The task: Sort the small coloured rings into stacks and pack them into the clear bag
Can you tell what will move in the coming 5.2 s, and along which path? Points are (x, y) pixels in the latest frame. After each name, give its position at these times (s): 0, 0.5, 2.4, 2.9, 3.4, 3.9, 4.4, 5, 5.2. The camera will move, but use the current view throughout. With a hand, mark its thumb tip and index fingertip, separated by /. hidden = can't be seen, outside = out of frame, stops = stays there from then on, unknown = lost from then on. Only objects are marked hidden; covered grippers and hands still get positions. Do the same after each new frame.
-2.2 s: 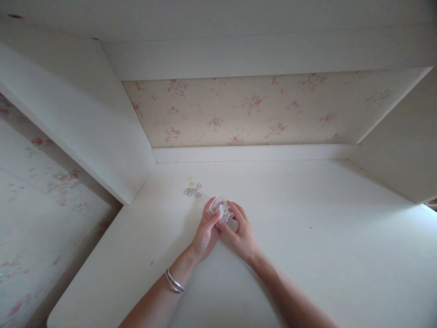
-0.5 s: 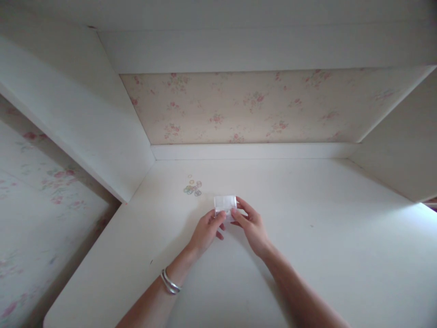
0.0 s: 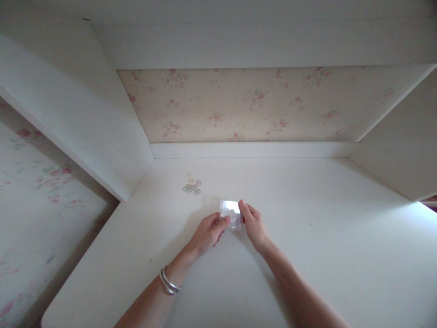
small clear plastic bag: (231, 214) (218, 220) hidden (320, 193) stops
left hand: (228, 218)/(226, 229) (208, 204)/(212, 215) (221, 213)/(223, 228) (224, 223)/(225, 235) (226, 227)/(228, 237) stops
right hand: (241, 202)/(236, 215) (223, 221)/(220, 229) unknown

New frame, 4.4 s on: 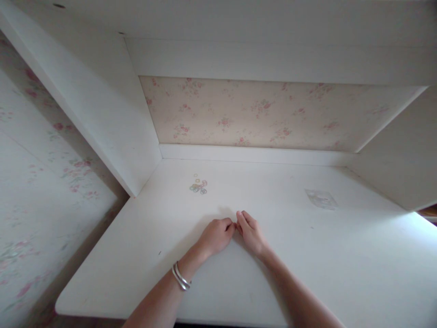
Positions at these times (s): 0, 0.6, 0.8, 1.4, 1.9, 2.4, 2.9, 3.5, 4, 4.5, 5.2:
pile of small coloured rings: (199, 186) (199, 186) (199, 186) (199, 186) (203, 186) (223, 191) (252, 198) (256, 197) (259, 199) (249, 202) (246, 200)
left hand: (234, 224)/(234, 234) (234, 225)/(235, 234) (233, 225)/(234, 234) (219, 203)/(220, 208) (208, 182)/(203, 175) (249, 196)/(245, 191) (210, 183)/(206, 179) (253, 204)/(251, 194) (261, 200)/(256, 199) (249, 190)/(247, 193) (234, 203)/(232, 210)
right hand: (238, 213)/(240, 226) (237, 213)/(241, 227) (238, 214)/(240, 227) (246, 209)/(247, 225) (251, 206)/(251, 222) (252, 207)/(251, 222) (253, 206)/(250, 221) (250, 209)/(247, 224) (250, 210)/(247, 225) (256, 205)/(252, 217) (261, 202)/(256, 212)

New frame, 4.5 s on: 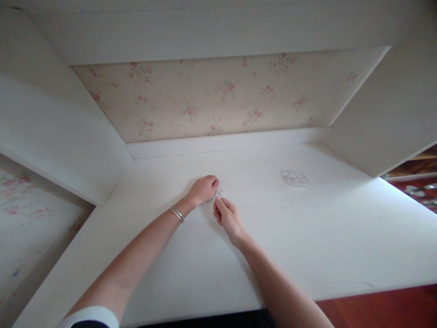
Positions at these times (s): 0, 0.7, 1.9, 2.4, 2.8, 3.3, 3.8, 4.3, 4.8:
small green ring: hidden hidden hidden hidden hidden hidden (218, 190) (193, 220) (193, 220)
left hand: (218, 181)/(218, 184) (197, 199)/(198, 206) (195, 213)/(197, 221) (196, 213)/(198, 221) (196, 215)/(199, 221) (196, 215)/(199, 222) (196, 215)/(199, 221) (184, 207)/(189, 207) (187, 210)/(191, 212)
right hand: (217, 197)/(215, 210) (224, 193)/(222, 203) (208, 203)/(206, 197) (213, 200)/(212, 194) (215, 199)/(215, 193) (214, 200)/(213, 200) (216, 193)/(215, 191) (192, 220)/(189, 222) (194, 221)/(191, 223)

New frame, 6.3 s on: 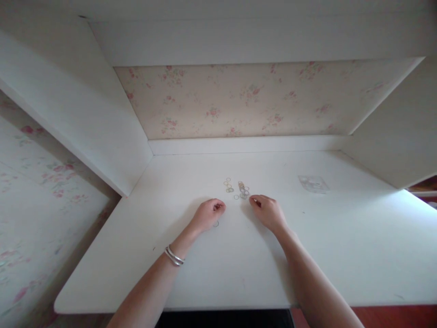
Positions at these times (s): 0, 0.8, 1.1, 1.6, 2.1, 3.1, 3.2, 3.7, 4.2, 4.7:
small green ring: (236, 197) (228, 204) (219, 223) (218, 226) hidden hidden hidden (213, 223) stops
small green ring: (231, 190) (231, 190) (231, 190) (231, 190) (231, 189) (234, 192) (236, 194) (216, 221) stops
left hand: (224, 206)/(225, 206) (227, 204)/(228, 207) (218, 221)/(220, 223) (217, 225)/(218, 227) (215, 224)/(215, 227) (215, 225)/(215, 228) (215, 224)/(215, 226) (209, 212)/(210, 214) stops
right hand: (253, 200)/(249, 201) (249, 201)/(245, 202) (248, 199)/(244, 200) (249, 197)/(246, 197) (234, 194)/(233, 196) (235, 193)/(234, 195) (238, 194)/(236, 196) (221, 220)/(217, 222) (217, 224)/(215, 226) (247, 199)/(244, 197)

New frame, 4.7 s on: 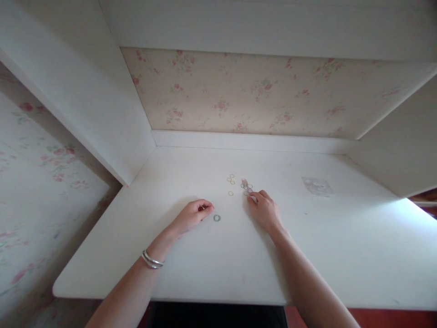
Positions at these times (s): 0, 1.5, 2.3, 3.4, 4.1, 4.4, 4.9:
small blue ring: (247, 194) (226, 218) stops
small blue ring: hidden (245, 193) (246, 193) (229, 216) (227, 219) stops
small blue ring: hidden hidden hidden hidden (244, 192) (243, 197) (226, 218)
left hand: (214, 208)/(214, 211) (214, 207)/(214, 209) (248, 196)/(246, 197) (226, 216)/(227, 218) (227, 220)/(226, 223) (227, 221)/(227, 223) (211, 205)/(214, 202)
right hand: (251, 197)/(248, 195) (246, 200)/(243, 202) (261, 190)/(257, 192) (244, 191)/(242, 190) (246, 194)/(243, 196) (247, 200)/(243, 200) (231, 219)/(226, 220)

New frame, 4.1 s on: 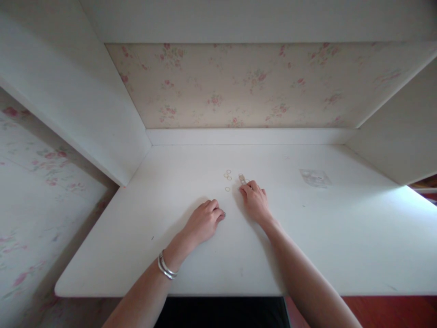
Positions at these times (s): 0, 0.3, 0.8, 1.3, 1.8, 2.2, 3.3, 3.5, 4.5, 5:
small blue ring: (241, 188) (239, 193) (223, 214) stops
small blue ring: hidden hidden hidden hidden (243, 182) (244, 182) (224, 213) (226, 215) (222, 214) (222, 214)
small purple ring: hidden hidden hidden hidden hidden hidden (252, 187) (252, 188) (251, 193) (231, 208)
left hand: (223, 216)/(223, 219) (223, 217)/(223, 219) (207, 202)/(209, 198) (208, 202)/(210, 200) (243, 187)/(244, 188) (245, 185)/(243, 187) (223, 213)/(225, 215) (223, 216)/(224, 218) (215, 204)/(217, 205) (218, 207)/(220, 208)
right hand: (242, 190)/(239, 191) (242, 195)/(239, 195) (227, 215)/(223, 216) (237, 204)/(232, 204) (249, 195)/(247, 185) (254, 192)/(252, 186) (254, 194)/(250, 192) (255, 194)/(252, 192) (254, 195)/(252, 195) (236, 209)/(233, 211)

